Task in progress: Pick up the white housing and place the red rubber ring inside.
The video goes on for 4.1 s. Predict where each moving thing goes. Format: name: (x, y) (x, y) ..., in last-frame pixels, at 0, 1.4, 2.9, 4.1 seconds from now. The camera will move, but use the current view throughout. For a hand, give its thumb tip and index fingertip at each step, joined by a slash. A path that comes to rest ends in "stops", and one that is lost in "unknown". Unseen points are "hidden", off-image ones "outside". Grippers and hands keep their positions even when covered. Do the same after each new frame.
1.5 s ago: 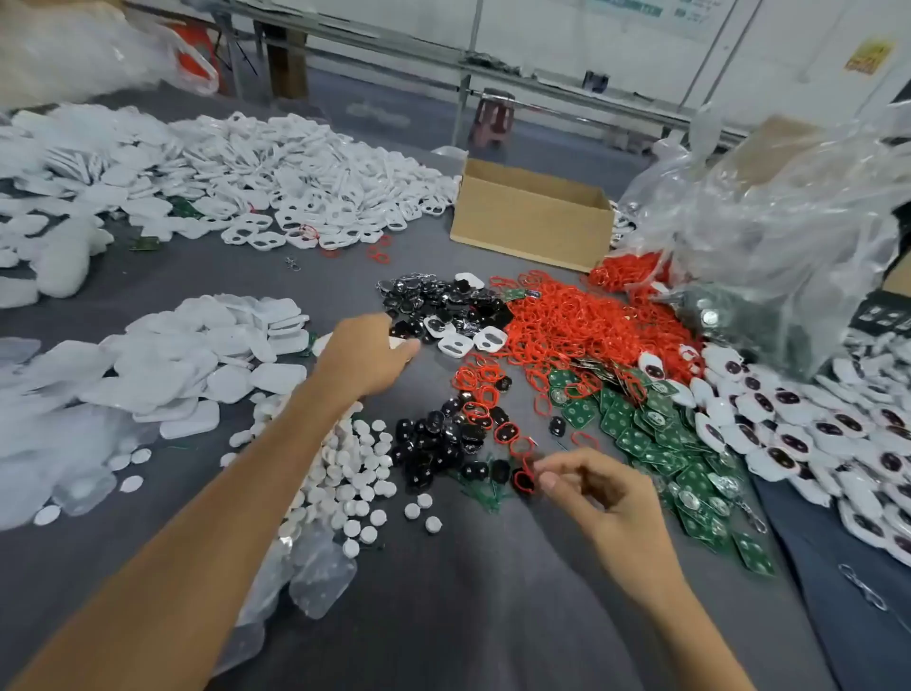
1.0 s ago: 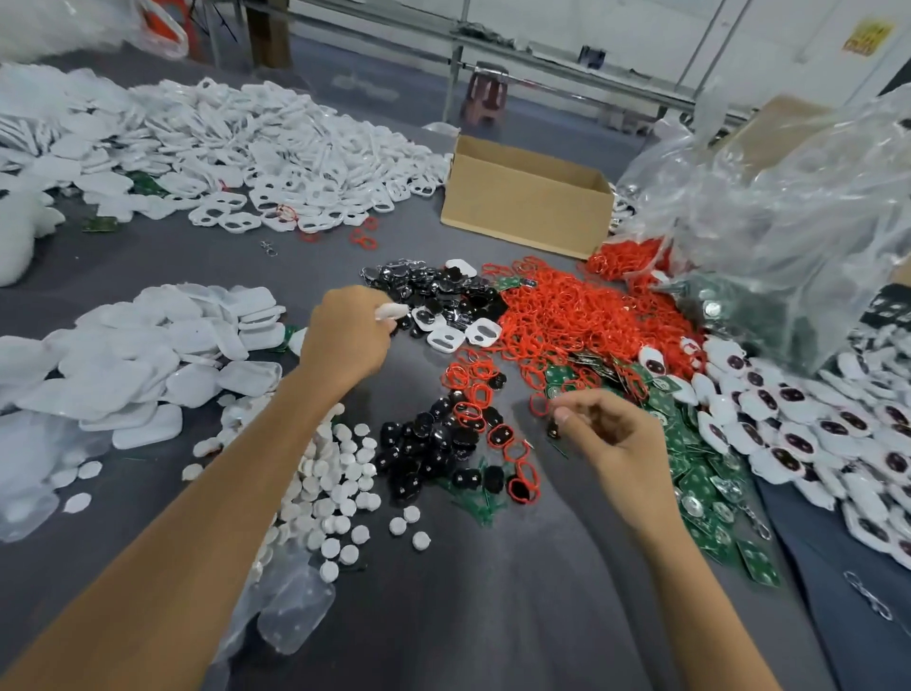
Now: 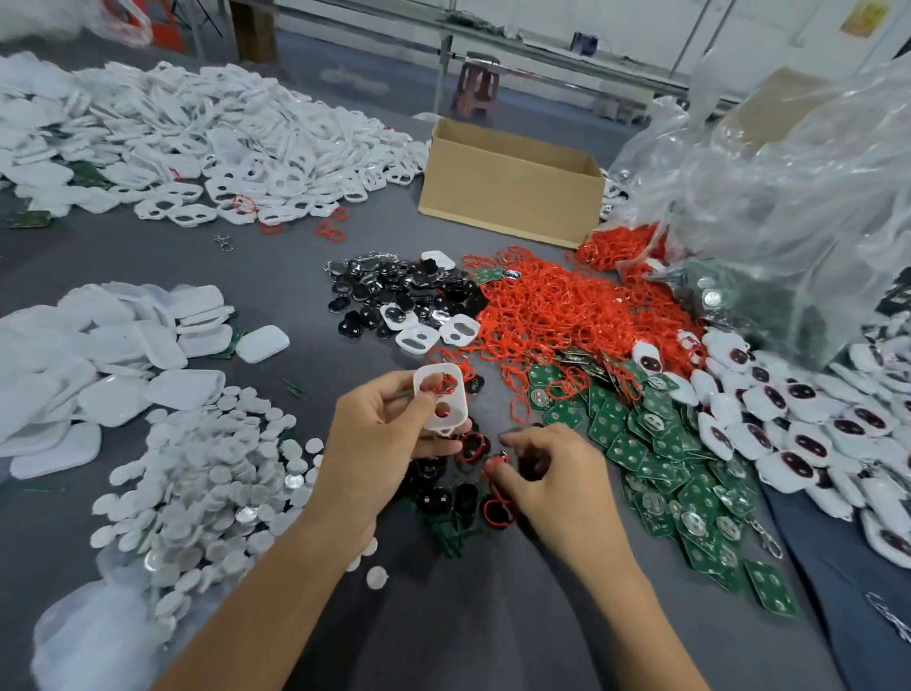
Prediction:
white housing with two holes: (440, 398) (490, 412) (471, 398) (470, 420)
red rubber ring: (495, 464) (511, 405) (471, 406) (495, 393)
left hand: (436, 388)/(450, 378) (495, 408)/(494, 402) (475, 390)/(498, 390) (507, 413)/(504, 406)
right hand: (491, 462)/(496, 441) (514, 409)/(530, 401) (468, 433)/(472, 408) (524, 390)/(507, 405)

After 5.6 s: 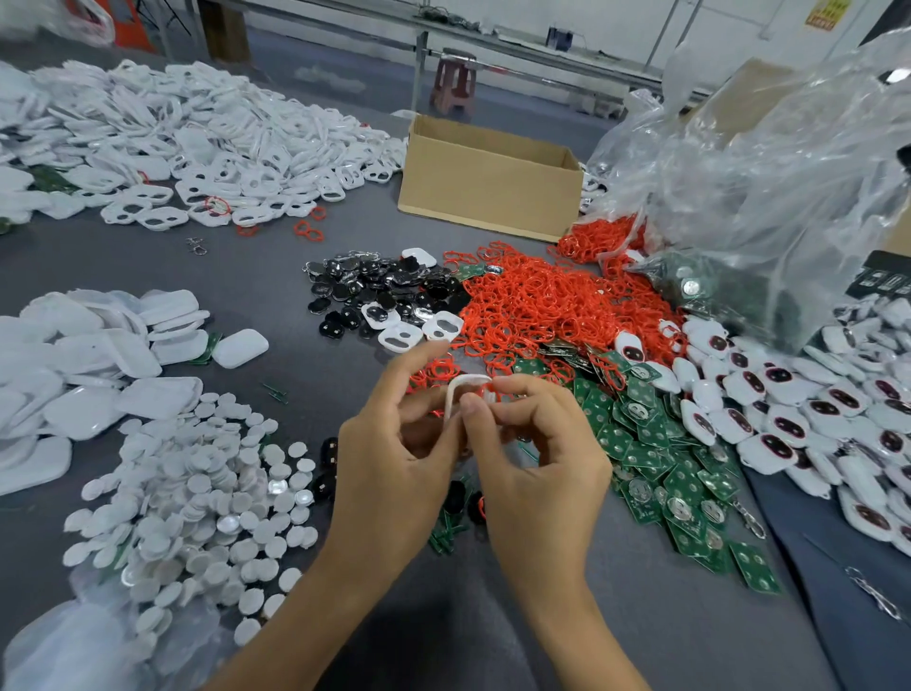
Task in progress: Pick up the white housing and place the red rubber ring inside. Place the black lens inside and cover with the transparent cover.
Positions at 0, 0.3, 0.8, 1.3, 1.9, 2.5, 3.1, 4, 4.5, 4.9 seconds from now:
white housing with two holes: (467, 395) (472, 399) (478, 398) (465, 398) (473, 401) (461, 402) (452, 401) (468, 426) (391, 381) (378, 372)
red rubber ring: (484, 395) (483, 391) (485, 390) (462, 384) (490, 390) (478, 399) (459, 398) (470, 410) (391, 364) (376, 357)
left hand: (476, 398)/(456, 344) (488, 416)/(486, 376) (481, 422)/(490, 378) (470, 412)/(466, 357) (492, 413)/(479, 398) (475, 409)/(479, 373) (469, 411)/(471, 384) (481, 427)/(485, 406) (397, 377)/(402, 356) (377, 366)/(386, 351)
right hand: (473, 401)/(480, 420) (464, 402)/(468, 402) (474, 403)/(475, 408) (488, 406)/(479, 409) (477, 396)/(504, 379) (458, 407)/(478, 392) (478, 403)/(475, 380) (482, 410)/(469, 404) (505, 377)/(484, 368) (472, 374)/(463, 378)

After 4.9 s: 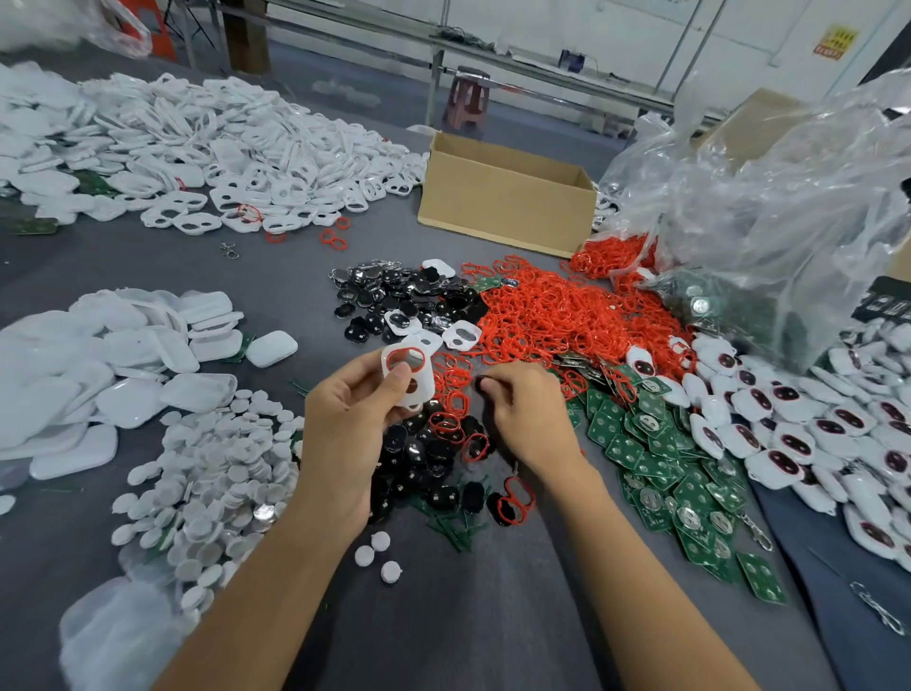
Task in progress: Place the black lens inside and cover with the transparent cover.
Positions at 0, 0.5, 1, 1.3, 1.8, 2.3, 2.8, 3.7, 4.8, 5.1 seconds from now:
white housing with two holes: (407, 375) (457, 394) (475, 403) (475, 407) (476, 410) (481, 415) (486, 419) (383, 356) (473, 382) (493, 405)
red rubber ring: (406, 360) (457, 379) (473, 388) (475, 393) (476, 399) (481, 404) (489, 406) (382, 343) (470, 374) (493, 407)
black oval lens: (480, 383) (507, 384) (491, 388) (477, 395) (478, 399) (482, 404) (491, 407) (381, 345) (471, 376) (494, 409)
small white round button: (390, 571) (390, 571) (390, 571) (390, 571) (390, 571) (390, 571) (390, 571) hidden (533, 407) (522, 423)
left hand: (406, 370)/(416, 355) (463, 390)/(467, 369) (480, 403)/(484, 378) (478, 407)/(478, 376) (480, 412)/(475, 381) (485, 418)/(476, 387) (479, 410)/(491, 410) (376, 342)/(380, 351) (457, 388)/(480, 386) (487, 414)/(501, 399)
right hand: (490, 382)/(481, 385) (515, 391)/(498, 375) (502, 405)/(488, 386) (501, 401)/(477, 391) (489, 414)/(471, 395) (495, 412)/(466, 401) (501, 414)/(468, 411) (383, 566)/(371, 555) (531, 419)/(523, 390) (518, 431)/(500, 399)

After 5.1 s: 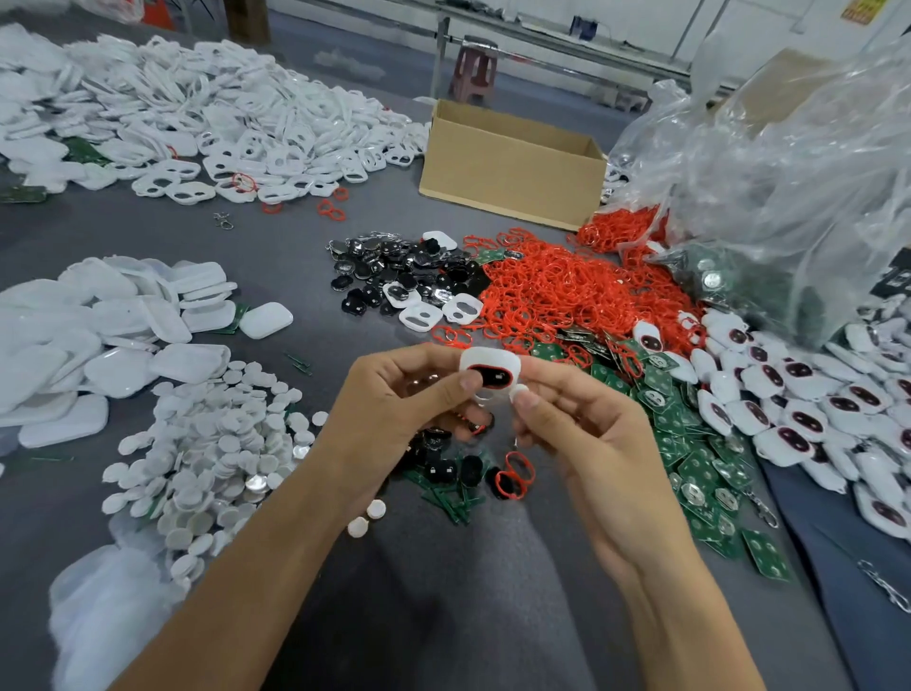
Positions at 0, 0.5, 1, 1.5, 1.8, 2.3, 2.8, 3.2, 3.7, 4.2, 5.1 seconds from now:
white housing with two holes: (490, 373) (502, 396) (480, 377) (485, 407) (486, 407) (484, 401) (480, 401) (482, 400) (480, 401) (482, 402) (492, 406)
red rubber ring: (490, 376) (498, 397) (464, 375) hidden hidden hidden hidden hidden hidden hidden hidden
black oval lens: (490, 376) (498, 397) (462, 375) (476, 411) (474, 410) (471, 403) (469, 403) (470, 404) (469, 404) (471, 404) (481, 407)
small white round button: (520, 392) (521, 422) (517, 406) (514, 391) (517, 392) (515, 395) (525, 398) (533, 398) (527, 391) (525, 394) (504, 398)
left hand: (483, 383)/(498, 368) (497, 400)/(482, 375) (484, 377)/(487, 377) (479, 404)/(487, 400) (478, 404)/(487, 401) (478, 396)/(485, 390) (475, 396)/(482, 392) (472, 397)/(480, 391) (473, 397)/(483, 393) (473, 397)/(481, 391) (481, 403)/(495, 395)
right hand: (515, 400)/(498, 368) (520, 436)/(499, 408) (497, 417)/(484, 387) (517, 397)/(518, 389) (517, 400)/(521, 387) (512, 412)/(520, 408) (514, 396)/(512, 406) (525, 394)/(523, 404) (528, 399)/(525, 369) (520, 399)/(525, 375) (502, 411)/(510, 408)

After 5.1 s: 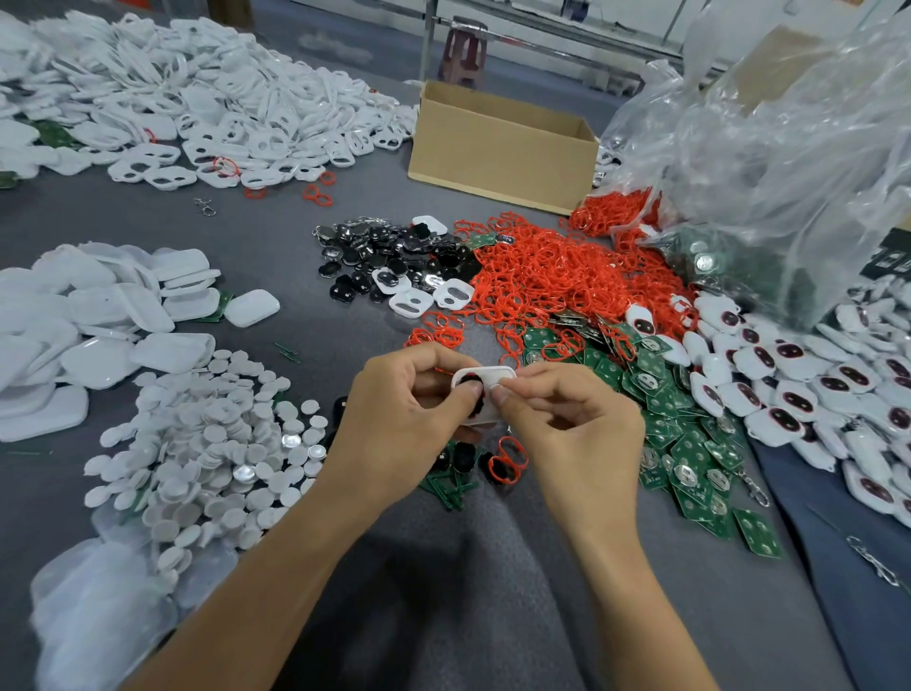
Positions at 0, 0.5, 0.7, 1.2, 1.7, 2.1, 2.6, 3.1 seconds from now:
white housing with two holes: (484, 390) (492, 387) (493, 391) (483, 398) (480, 378) (466, 375) (443, 367) (468, 387)
black oval lens: (473, 392) (479, 393) (481, 394) (471, 388) (473, 367) (461, 364) (437, 354) (464, 374)
small white round button: (495, 382) hidden hidden hidden hidden hidden (448, 380) hidden
left hand: (473, 388)/(486, 379) (481, 389)/(492, 380) (481, 391)/(499, 380) (473, 401)/(492, 383) (479, 382)/(484, 378) (464, 377)/(470, 368) (442, 365)/(443, 362) (469, 385)/(473, 378)
right hand: (494, 395)/(501, 391) (497, 389)/(507, 370) (498, 392)/(494, 393) (492, 398)/(488, 397) (488, 394)/(482, 387) (473, 390)/(473, 387) (596, 367)/(587, 350) (470, 398)/(468, 371)

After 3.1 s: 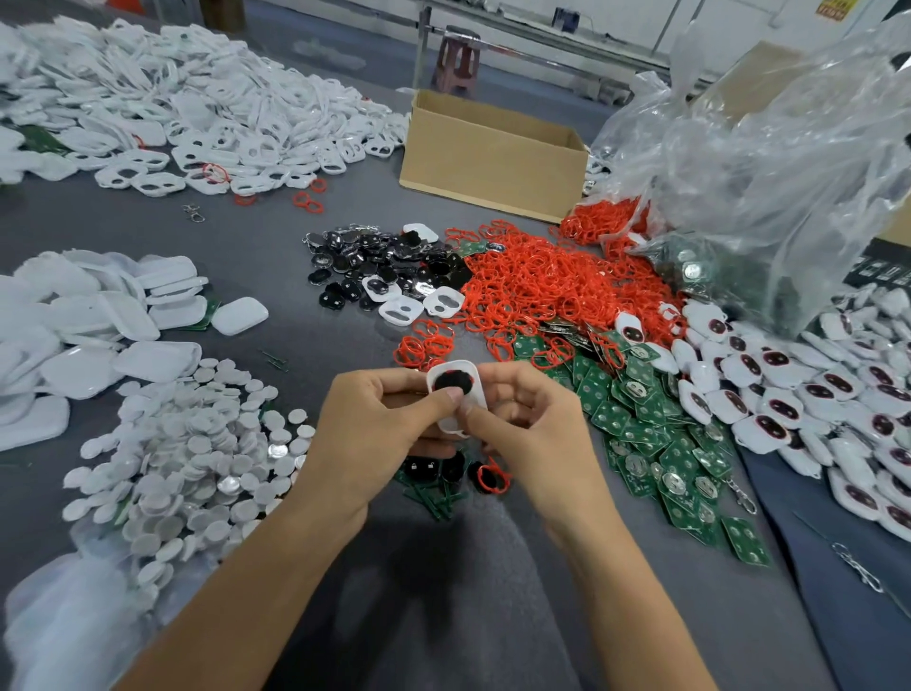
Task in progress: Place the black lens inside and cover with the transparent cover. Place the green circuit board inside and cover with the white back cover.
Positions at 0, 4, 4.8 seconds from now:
white housing with two holes: (457, 396) (411, 340) (432, 343)
black oval lens: (453, 383) (405, 333) (422, 335)
transparent plastic cover: hidden (448, 335) (533, 415)
left hand: (457, 394)/(461, 387) (397, 346)/(416, 322) (410, 343)/(441, 313)
right hand: (459, 407)/(457, 380) (433, 314)/(437, 304) (531, 399)/(533, 393)

